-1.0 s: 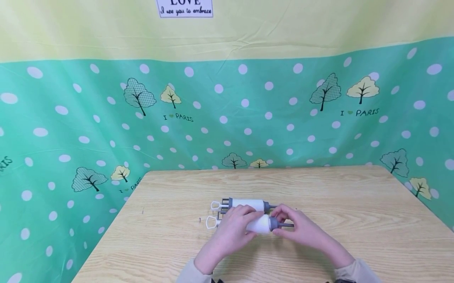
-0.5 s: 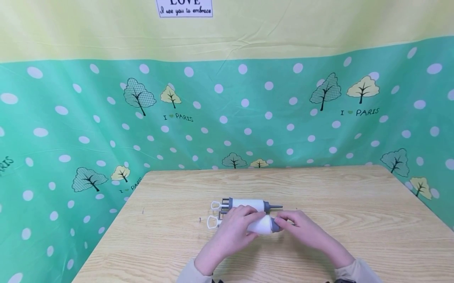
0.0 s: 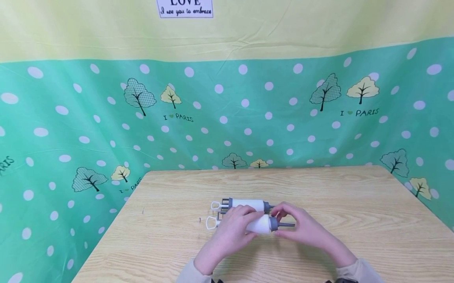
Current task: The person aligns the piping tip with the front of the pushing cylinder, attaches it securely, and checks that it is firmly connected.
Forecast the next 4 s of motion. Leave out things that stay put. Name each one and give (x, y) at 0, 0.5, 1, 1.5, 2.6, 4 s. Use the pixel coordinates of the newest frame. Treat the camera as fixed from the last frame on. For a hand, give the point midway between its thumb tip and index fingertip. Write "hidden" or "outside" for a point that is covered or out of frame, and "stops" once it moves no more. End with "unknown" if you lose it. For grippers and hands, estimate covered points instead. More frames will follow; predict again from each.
white piping syringe cylinder with ring plunger: (248, 224) (248, 225) (248, 224) (248, 223) (248, 224) (240, 234)
gray piping tip with screw collar: (278, 224) (278, 225) (277, 224) (277, 224) (277, 223) (266, 235)
left hand: (258, 226) (259, 226) (258, 225) (258, 226) (258, 226) (250, 239)
right hand: (271, 226) (272, 222) (273, 218) (270, 226) (270, 225) (260, 238)

